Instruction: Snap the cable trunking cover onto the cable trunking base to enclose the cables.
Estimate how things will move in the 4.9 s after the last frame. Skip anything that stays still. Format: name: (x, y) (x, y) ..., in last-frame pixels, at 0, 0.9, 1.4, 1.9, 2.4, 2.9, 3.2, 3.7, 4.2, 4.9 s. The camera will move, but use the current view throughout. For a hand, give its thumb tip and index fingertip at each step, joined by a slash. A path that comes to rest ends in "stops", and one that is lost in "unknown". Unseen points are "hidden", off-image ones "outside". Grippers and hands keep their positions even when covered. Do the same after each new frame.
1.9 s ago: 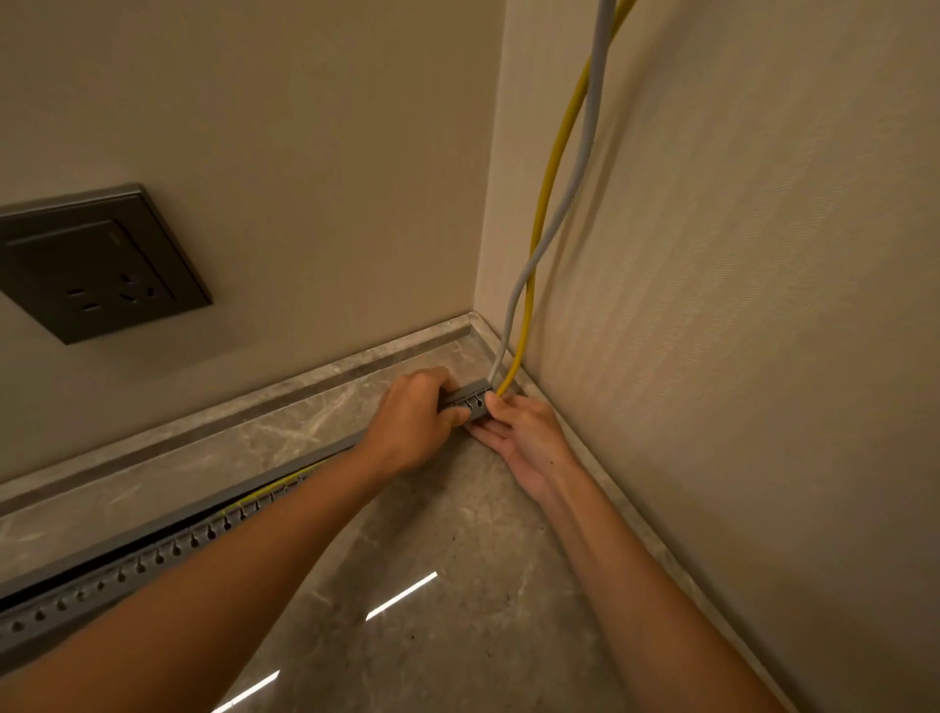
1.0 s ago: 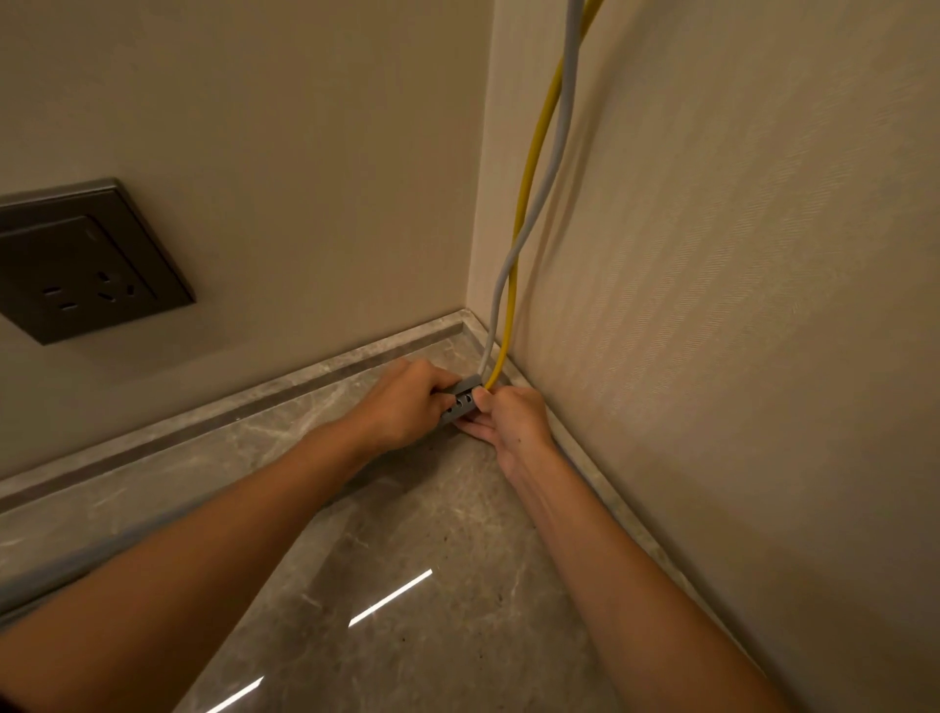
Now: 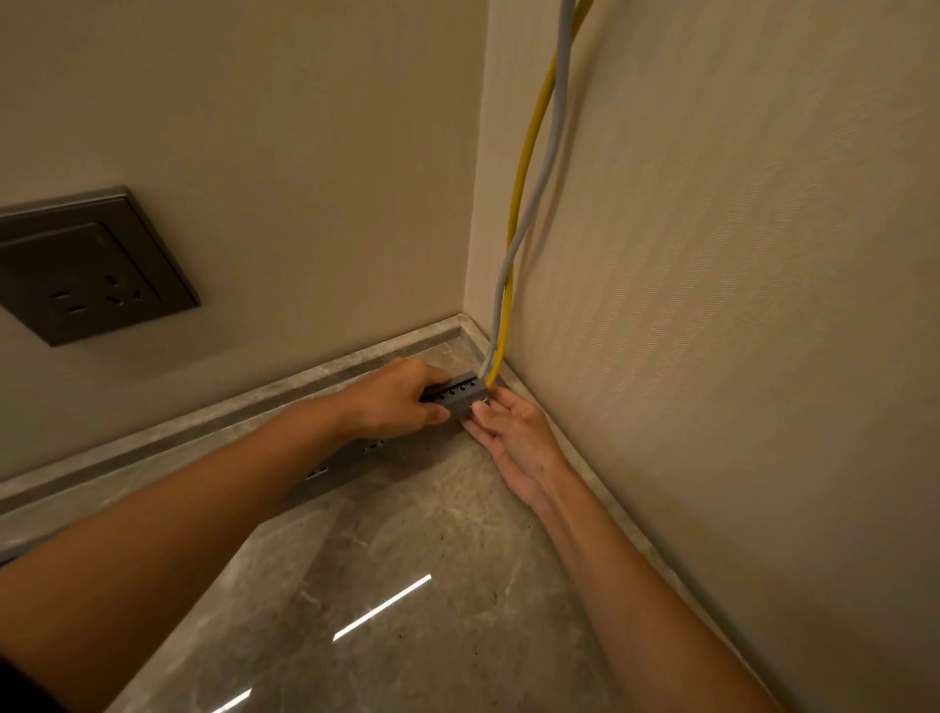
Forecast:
grey cable trunking cover: (452, 382) (184, 483) (209, 474) (213, 484) (176, 499) (165, 498) (135, 505) (123, 513) (149, 513) (461, 391)
slotted grey trunking base: (345, 460) (449, 401) (395, 444) (451, 410) (384, 448) (360, 461) (347, 464) (346, 467) (379, 456) (451, 415)
grey cable: (535, 198) (535, 198) (535, 198) (535, 198) (535, 198) (526, 202) (539, 203) (567, 210) (566, 211) (561, 201)
yellow cable: (515, 198) (515, 198) (515, 198) (515, 198) (515, 198) (510, 202) (520, 203) (547, 209) (546, 210) (539, 201)
left hand: (452, 407)/(453, 401) (439, 376)/(434, 381) (440, 382)/(435, 375) (448, 378)/(465, 381) (453, 373)/(468, 367) (449, 375)/(445, 398) (443, 369)/(445, 393) (451, 369)/(461, 389) (449, 376)/(438, 403) (445, 424)/(451, 395)
right hand: (468, 407)/(457, 382) (462, 388)/(450, 377) (469, 398)/(458, 380) (464, 396)/(453, 374) (466, 399)/(450, 382) (464, 399)/(478, 352) (459, 402)/(469, 366) (459, 402)/(473, 378) stops

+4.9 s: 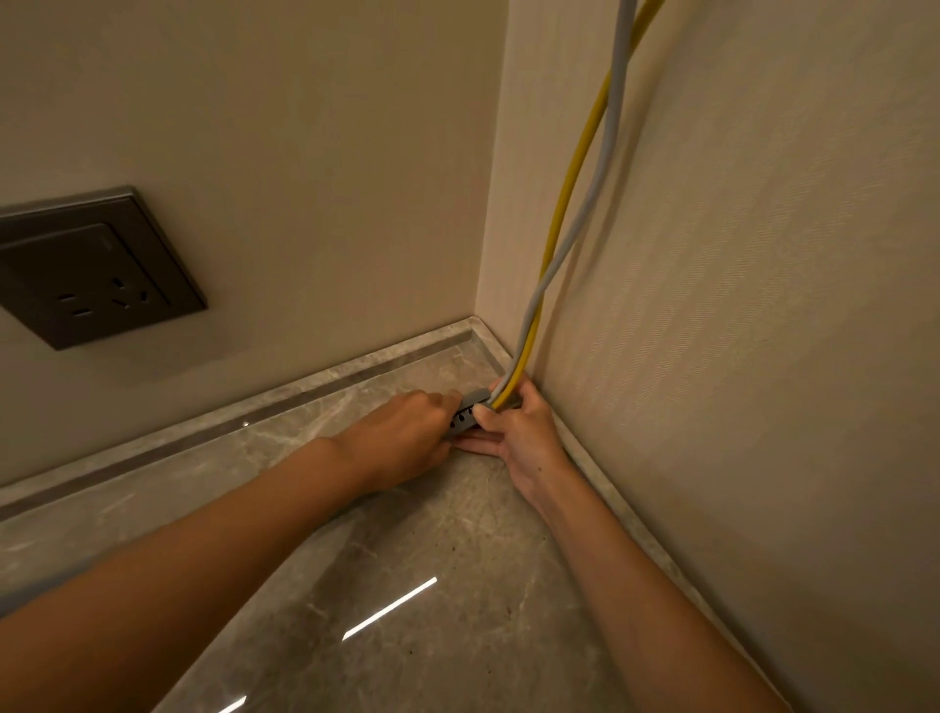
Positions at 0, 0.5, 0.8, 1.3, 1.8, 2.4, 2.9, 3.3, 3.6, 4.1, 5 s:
grey cable trunking cover: (473, 397) (465, 400) (137, 527) (168, 530) (233, 477) (195, 461) (136, 480) (91, 516) (46, 516) outside outside
slotted grey trunking base: (463, 422) (347, 482) (451, 419) (114, 575) (212, 520) (172, 512) (114, 537) (63, 557) (18, 564) outside outside
grey cable: (589, 203) (583, 198) (580, 204) (570, 166) (570, 166) (570, 166) (570, 166) (570, 166) (570, 166) (570, 166) outside
yellow cable: (562, 203) (558, 199) (557, 204) (544, 169) stops
left hand: (457, 431)/(462, 401) (458, 423)/(447, 419) (448, 437)/(452, 399) (458, 403)/(448, 420) (459, 384)/(445, 383) (360, 404)/(353, 376) (317, 430)/(305, 387) (265, 448)/(264, 422) (236, 452)/(230, 413) outside outside
right hand: (468, 405)/(482, 382) (463, 420)/(466, 391) (462, 410)/(465, 383) (473, 408)/(471, 382) (469, 369)/(461, 356) (452, 353)/(459, 354) (395, 382)/(373, 346) (334, 425)/(307, 395) (335, 410)/(317, 390) outside outside

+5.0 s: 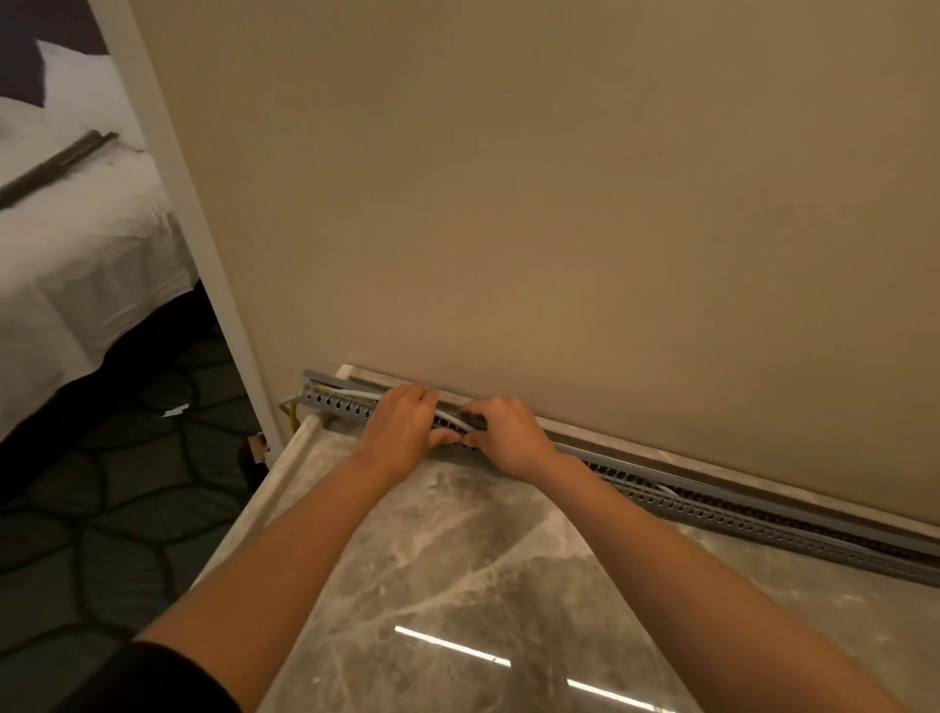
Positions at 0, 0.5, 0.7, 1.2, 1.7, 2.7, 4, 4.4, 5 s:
grey cable trunking cover: (609, 457) (567, 443) (564, 449) (371, 381) (368, 383) (440, 410) (438, 410) (486, 427) (484, 410)
slotted grey trunking base: (624, 488) (600, 484) (464, 447) (455, 439) (454, 437) (436, 427) (436, 428) (351, 393) (485, 429)
grey cable: (452, 420) (372, 395) (355, 394) (359, 397) (355, 395) (257, 453) (266, 465) (273, 466) (280, 466)
yellow cable: (294, 415) (294, 415) (294, 415) (260, 463) (256, 464) (263, 458) (265, 470) (266, 470) (272, 462)
left hand: (457, 429)/(432, 400) (369, 400)/(343, 383) (327, 390)/(277, 373) (328, 389)/(325, 395) (324, 389)/(327, 391) (322, 385)/(330, 376) (316, 386)/(328, 374) (316, 381)/(329, 371) (331, 365)/(332, 375)
right hand: (463, 437)/(460, 423) (398, 395)/(397, 406) (379, 387)/(383, 395) (376, 397)/(387, 407) (364, 392)/(375, 401) (355, 387)/(364, 384) (358, 391)/(366, 385) (346, 398)/(364, 377) (363, 383)/(362, 358)

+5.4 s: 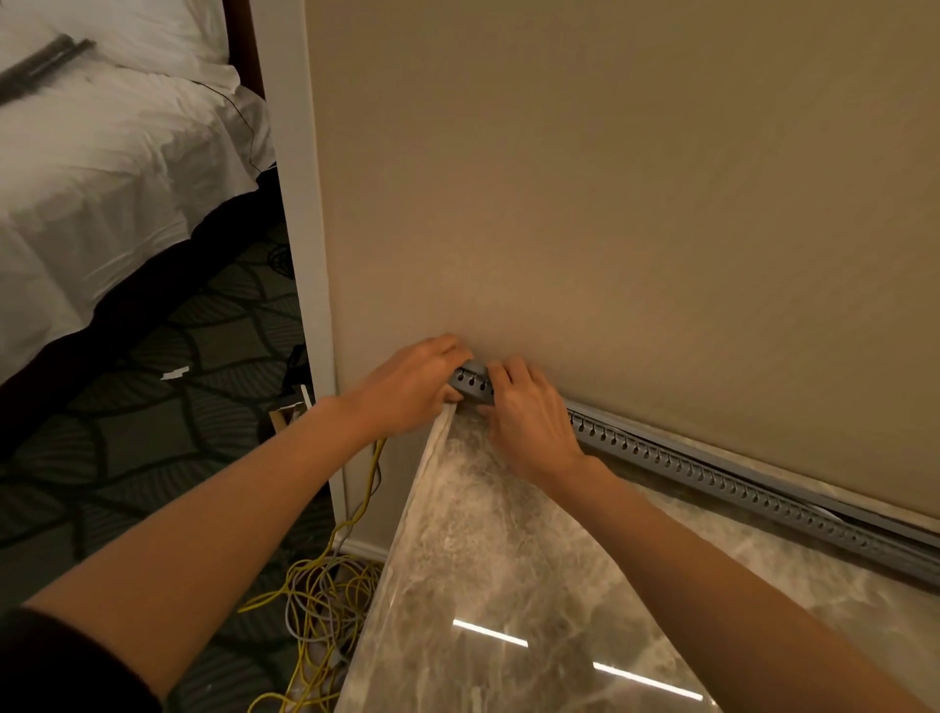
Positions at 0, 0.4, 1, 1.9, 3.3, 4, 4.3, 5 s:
grey cable trunking cover: (661, 441) (661, 442) (675, 467) (675, 472) (679, 455) (685, 459) (687, 448) (698, 450)
slotted grey trunking base: (661, 463) (661, 465) (667, 493) (488, 427) (724, 507) (692, 496) (686, 481) (696, 482)
left hand: (459, 387)/(472, 359) (439, 410)/(453, 379) (456, 398)/(458, 384) (449, 409)/(448, 391) (455, 380)/(461, 375) (459, 382)/(464, 364) (469, 360)/(470, 355) (475, 367)/(476, 358)
right hand: (488, 432)/(494, 395) (489, 438)/(489, 399) (487, 450)/(488, 404) (474, 397)/(458, 394) (485, 401)/(470, 351) (487, 400)/(494, 359) (499, 386)/(501, 361) (504, 378)/(502, 358)

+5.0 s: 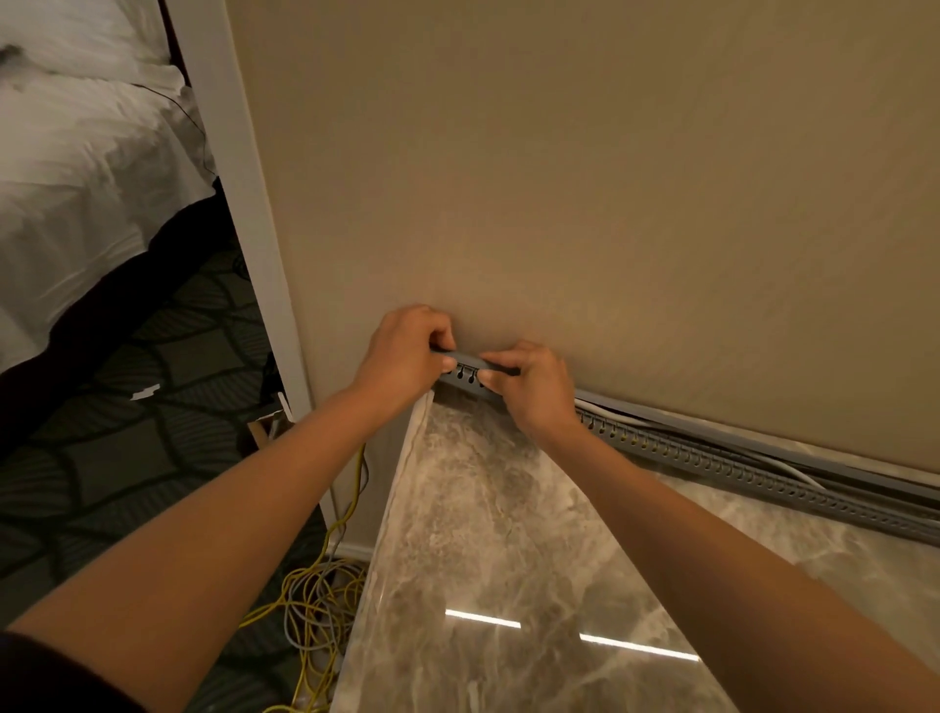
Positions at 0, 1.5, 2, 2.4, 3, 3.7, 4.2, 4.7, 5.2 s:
grey cable trunking cover: (676, 422) (692, 429) (699, 431) (713, 437) (725, 449) (752, 453) (761, 449) (787, 465) (828, 477)
slotted grey trunking base: (676, 454) (691, 461) (698, 460) (710, 467) (723, 476) (748, 480) (750, 464) (784, 483) (824, 497)
left hand: (449, 359)/(449, 350) (427, 396)/(442, 377) (492, 393)/(488, 364) (488, 393)/(497, 371) (501, 450)/(514, 422) (698, 456)/(703, 426) (707, 444)/(711, 420) (677, 498)/(713, 464) (744, 479)/(755, 457)
right hand: (479, 368)/(476, 348) (505, 467)/(502, 422) (532, 414)/(545, 385) (532, 415)/(542, 383) (574, 498)/(590, 452) (760, 485)/(755, 433) (765, 515)/(774, 474) (847, 529)/(851, 481) (927, 556)/(914, 503)

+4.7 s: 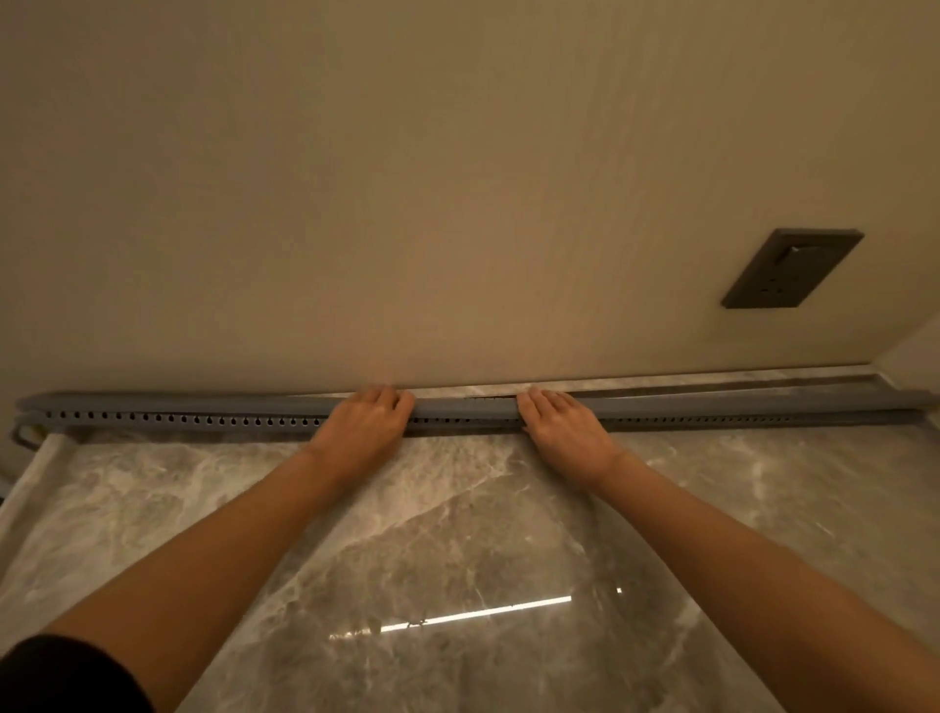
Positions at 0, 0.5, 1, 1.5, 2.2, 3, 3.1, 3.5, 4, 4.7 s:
grey cable trunking cover: (470, 407) (513, 408) (551, 407) (562, 405) (564, 410) stops
slotted grey trunking base: (470, 425) (512, 426) (554, 426) (566, 429) stops
left hand: (368, 469)/(388, 428) (429, 433)/(444, 409) (542, 420)/(535, 389) (560, 414)/(539, 398) (564, 411)/(545, 403) (564, 431)/(549, 405) (561, 430)/(548, 405) (545, 450)/(532, 428) (539, 421)/(526, 399) (546, 414)/(549, 391)
right hand: (545, 448)/(534, 405) (611, 450)/(592, 408) (596, 424)/(577, 387) (583, 422)/(581, 390) (581, 424)/(573, 397) (582, 423)/(577, 397) (583, 425)/(578, 399) (593, 435)/(592, 427) (607, 436)/(590, 410) (610, 449)/(588, 422)

